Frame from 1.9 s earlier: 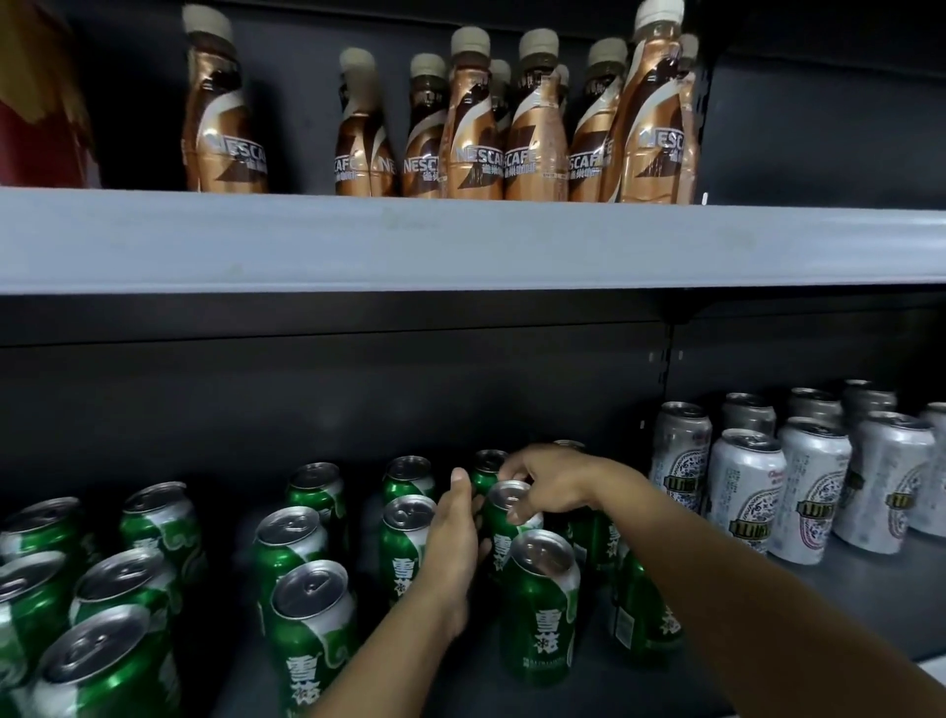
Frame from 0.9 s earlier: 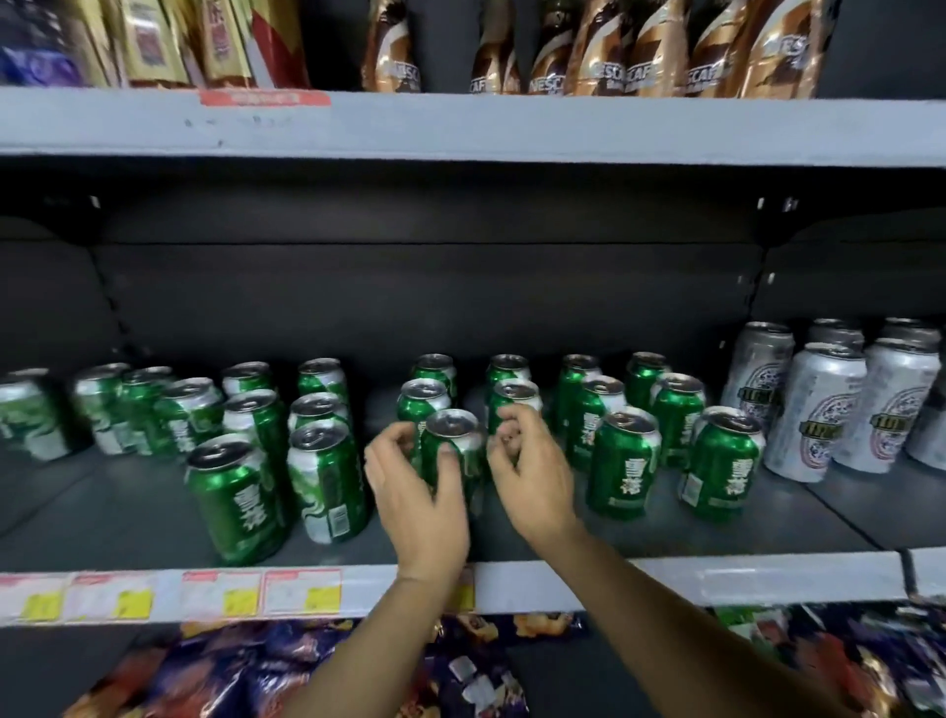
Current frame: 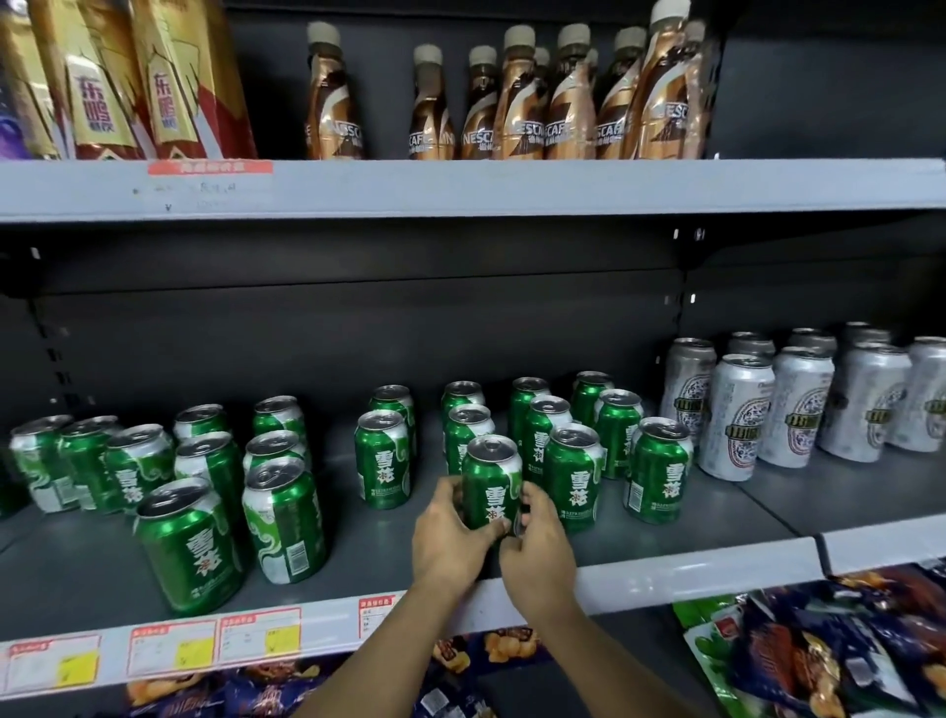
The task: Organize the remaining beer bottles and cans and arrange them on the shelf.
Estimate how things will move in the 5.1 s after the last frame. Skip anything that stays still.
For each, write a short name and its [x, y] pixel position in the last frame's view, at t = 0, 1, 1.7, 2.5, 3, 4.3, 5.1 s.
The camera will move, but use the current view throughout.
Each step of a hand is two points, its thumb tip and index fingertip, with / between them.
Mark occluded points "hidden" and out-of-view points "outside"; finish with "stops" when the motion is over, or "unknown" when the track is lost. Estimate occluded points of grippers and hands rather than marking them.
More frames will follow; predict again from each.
green Snow beer can: [284, 518] [293, 500] [376, 495] stops
green Snow beer can: [189, 545] [189, 545] [189, 545] [189, 545] [189, 545] outside outside
green Snow beer can: [208, 462] [208, 462] [208, 462] [208, 462] [208, 462] [66, 515] [56, 522]
green Snow beer can: [275, 449] [275, 449] [275, 449] [275, 449] [275, 449] [275, 449] [232, 475]
left hand: [506, 521]/[473, 481] [291, 513]/[247, 472] [396, 534]/[369, 495] [359, 521]/[335, 485] [218, 529]/[141, 503] outside [233, 512]/[209, 479]
right hand: [514, 537]/[520, 480] [308, 518]/[321, 504] [366, 553]/[392, 502] [391, 553]/[420, 479] [316, 575]/[311, 513] [12, 538]/[91, 482] [272, 469]/[316, 445]

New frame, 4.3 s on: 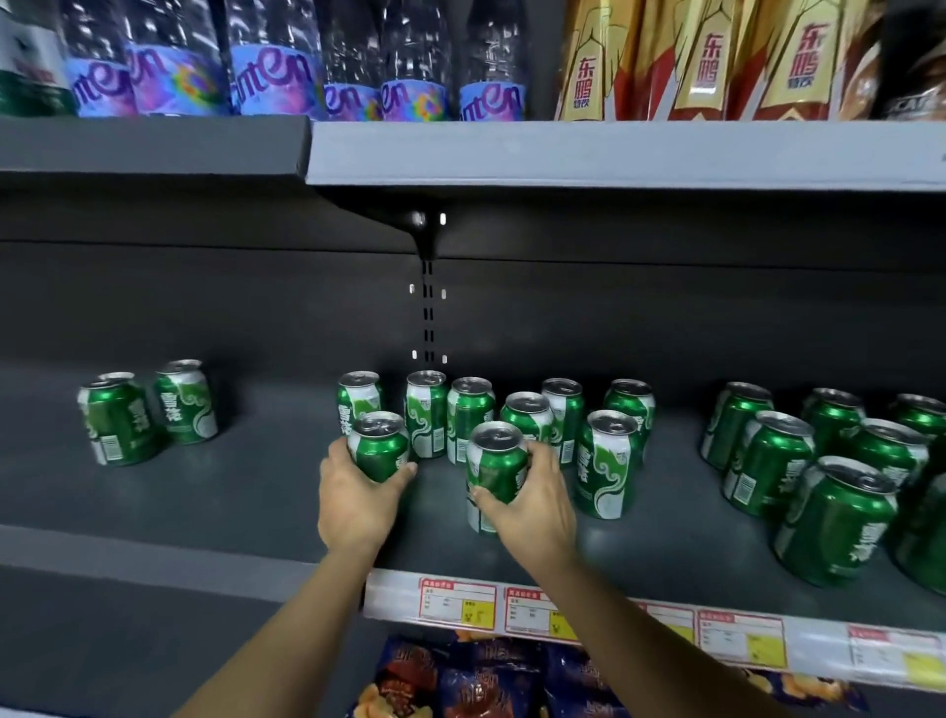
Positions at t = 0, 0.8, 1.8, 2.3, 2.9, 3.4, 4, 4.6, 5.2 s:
green Snow beer can: [497, 471] [498, 477] [498, 477] [498, 477] [498, 477] [498, 477] [498, 477] [519, 476] [699, 514]
green Snow beer can: [608, 463] [586, 457] [591, 463] [626, 447] [665, 460] [659, 458] [666, 455] stops
left hand: [410, 461]/[358, 441] [624, 495]/[585, 456] [630, 493]/[579, 447] [675, 484]/[623, 461] [700, 510]/[669, 461] [684, 506]/[645, 452] [627, 460]/[592, 420] [555, 481]/[499, 472] [726, 539]/[698, 498]
right hand: [472, 486]/[517, 444] [646, 456]/[675, 437] [632, 437]/[653, 417] [698, 509]/[688, 463] [677, 512]/[691, 456] [682, 520]/[682, 461] [704, 512]/[705, 449] [677, 534]/[661, 488] [706, 558]/[742, 505]

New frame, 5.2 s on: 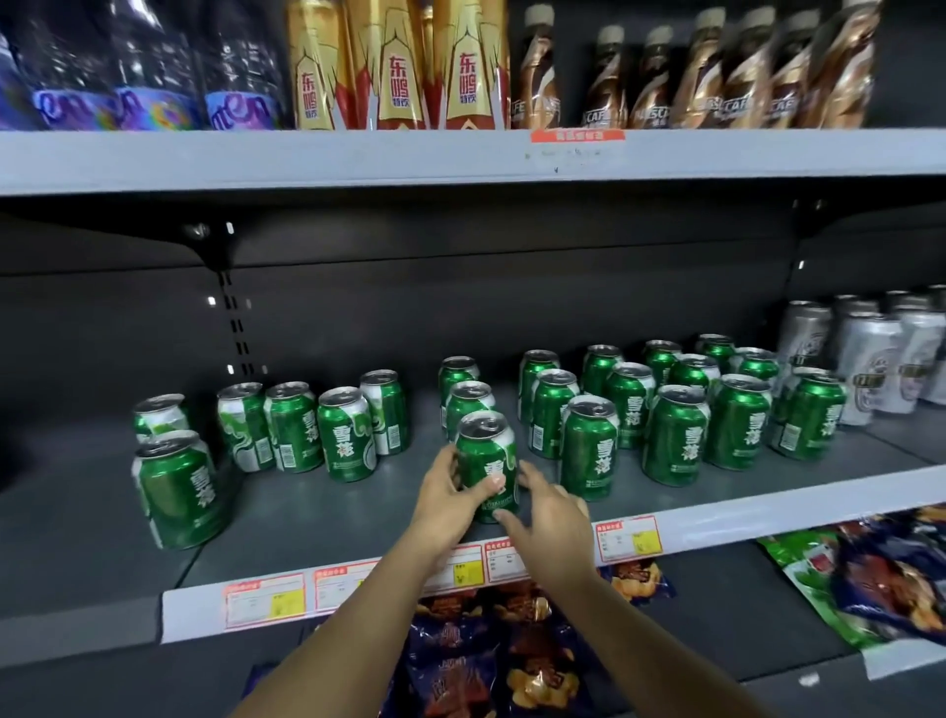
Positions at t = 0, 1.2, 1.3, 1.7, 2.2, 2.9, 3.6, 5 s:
green Snow beer can: [347, 432] [342, 425] [344, 421] [339, 426] [318, 432] [318, 440] [318, 440] [388, 430]
green Snow beer can: [384, 412] [384, 412] [384, 412] [384, 412] [385, 407] [384, 395] [374, 395] [372, 395]
left hand: [503, 478]/[484, 451] [348, 444]/[316, 428] [367, 434]/[322, 410] [369, 440]/[330, 411] [344, 447]/[292, 421] [364, 394]/[369, 398] [371, 399]/[378, 408] [397, 453]/[370, 428]
right hand: [495, 499]/[523, 448] [377, 468]/[380, 426] [384, 459]/[395, 417] [383, 451]/[384, 428] [360, 435]/[412, 406] [388, 406]/[416, 397] [375, 419]/[390, 395] [388, 465]/[403, 434]

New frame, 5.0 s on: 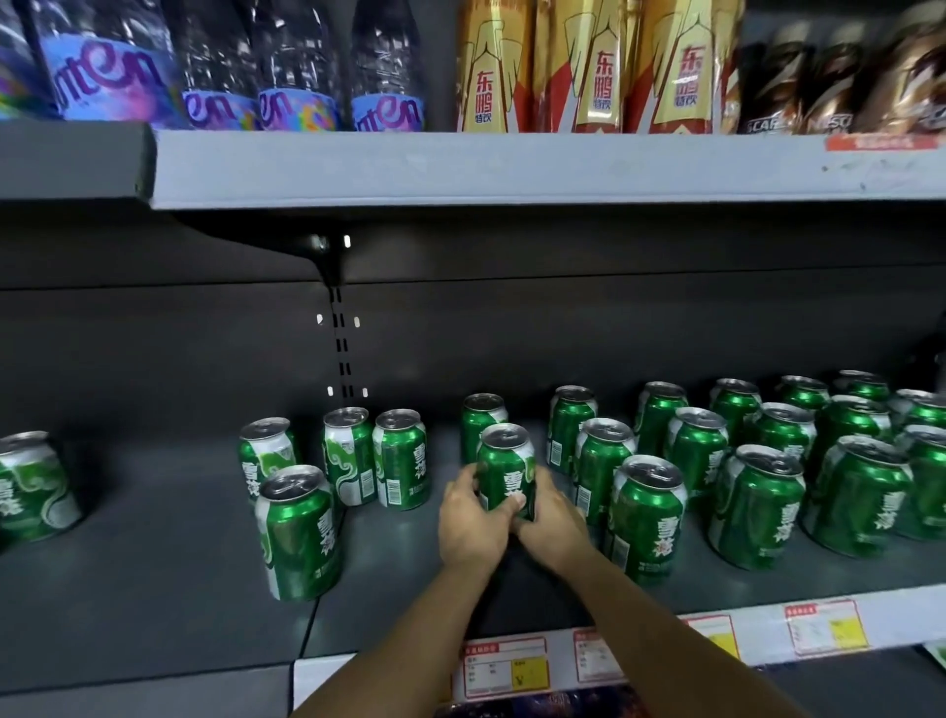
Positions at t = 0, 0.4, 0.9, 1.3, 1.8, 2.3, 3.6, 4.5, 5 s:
green Snow beer can: [297, 531] [297, 531] [295, 515] [403, 500] [535, 529] [530, 515] [530, 526] stops
green Snow beer can: [401, 459] [401, 459] [401, 459] [401, 459] [401, 459] [401, 459] [399, 454] [391, 437] [381, 428]
green Snow beer can: [349, 456] [349, 456] [349, 456] [349, 456] [349, 456] [349, 456] [349, 444] [330, 449] [346, 468]
left hand: [519, 497]/[483, 465] [497, 501]/[462, 451] [348, 515]/[252, 489] [440, 527]/[386, 477] [578, 569]/[527, 501] [558, 551]/[515, 484] [381, 473]/[345, 446] [358, 472]/[317, 446] [380, 494]/[344, 475]
right hand: [510, 510]/[521, 474] [528, 524]/[540, 468] [464, 551]/[444, 504] [438, 571]/[449, 516] [533, 592]/[554, 535] [533, 569]/[554, 523] [382, 499]/[431, 440] [367, 471]/[414, 450] [360, 509]/[382, 471]

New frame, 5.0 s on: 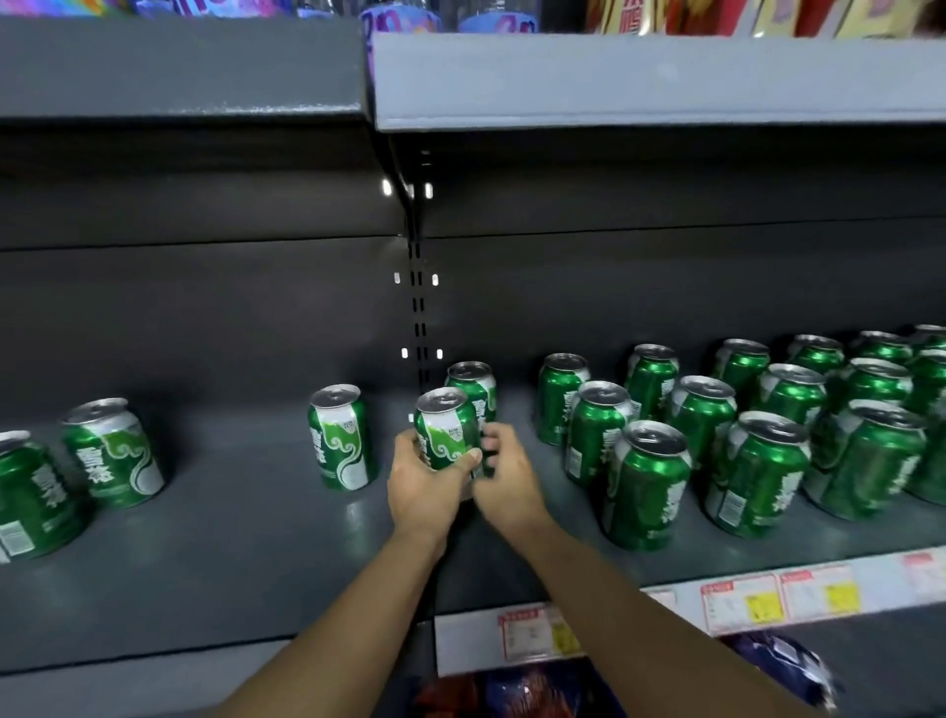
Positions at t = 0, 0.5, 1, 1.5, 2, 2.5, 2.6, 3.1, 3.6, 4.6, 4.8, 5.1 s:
green Snow beer can: [446, 431] [486, 445] stops
green Snow beer can: [341, 437] [341, 437] [341, 437] [341, 437] [341, 429] [356, 447] [381, 461] [504, 480] [501, 485] [517, 498] stops
green Snow beer can: [30, 496] [30, 496] [30, 496] [30, 496] [30, 496] [30, 496] [30, 496] [30, 496] [30, 496] [30, 496] [23, 476] [37, 481]
left hand: [475, 456]/[437, 438] [521, 481]/[475, 441] [500, 484]/[463, 435] [497, 469]/[452, 432] [363, 449]/[287, 428] [381, 472]/[338, 452] [410, 486]/[362, 467] [543, 524]/[473, 493] [518, 540]/[483, 479] [68, 508]/outside [54, 508]/outside [19, 536]/[4, 467]
right hand: [462, 471]/[474, 433] [497, 494]/[513, 447] [494, 486]/[515, 433] [507, 494]/[526, 431] [482, 486]/[522, 431] [520, 452]/[545, 412] [524, 469]/[531, 428] [520, 547]/[529, 486] [513, 540]/[527, 468] [226, 500]/[237, 455] [158, 499]/[200, 453] [111, 497]/[191, 429]

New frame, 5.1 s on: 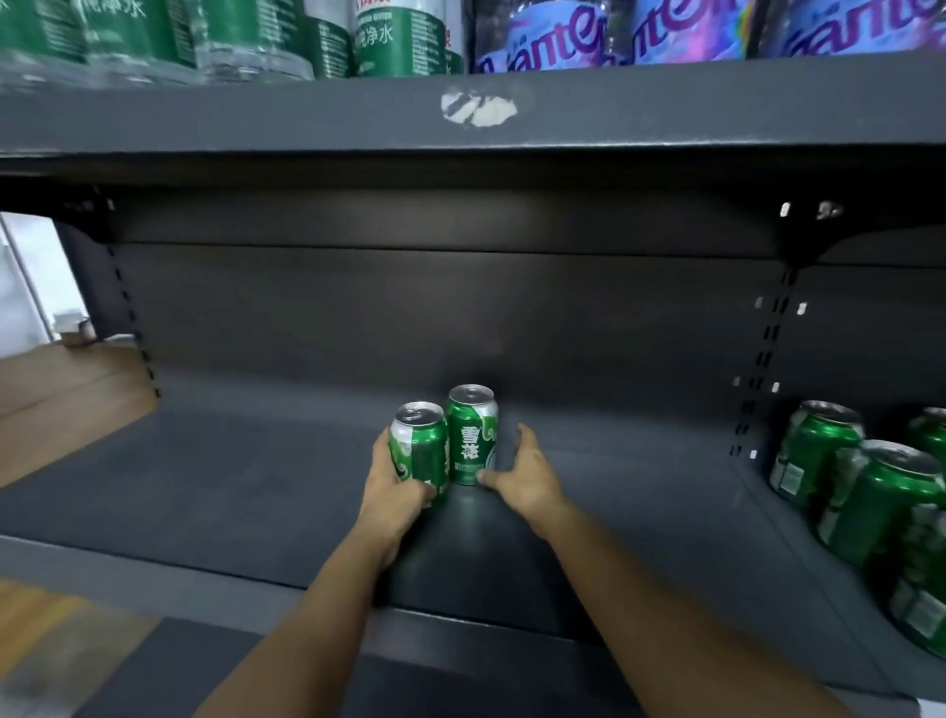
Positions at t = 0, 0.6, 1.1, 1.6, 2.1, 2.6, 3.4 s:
green Snow beer can: [420, 447] [466, 441] [652, 457] [657, 462] [687, 467] [741, 487] [706, 476]
green Snow beer can: [471, 434] [527, 429] [723, 443] [688, 427] [707, 415] stops
left hand: [428, 494]/[409, 431] [493, 477]/[452, 441] [686, 501]/[646, 458] [688, 509]/[654, 460] [722, 502]/[678, 452] [783, 536]/[739, 480] [734, 511]/[702, 464]
right hand: [472, 473]/[519, 423] [503, 463]/[532, 437] [701, 472]/[730, 448] [673, 470]/[690, 439] [711, 522]/[704, 453] [709, 540]/[759, 498] [710, 518]/[727, 479]

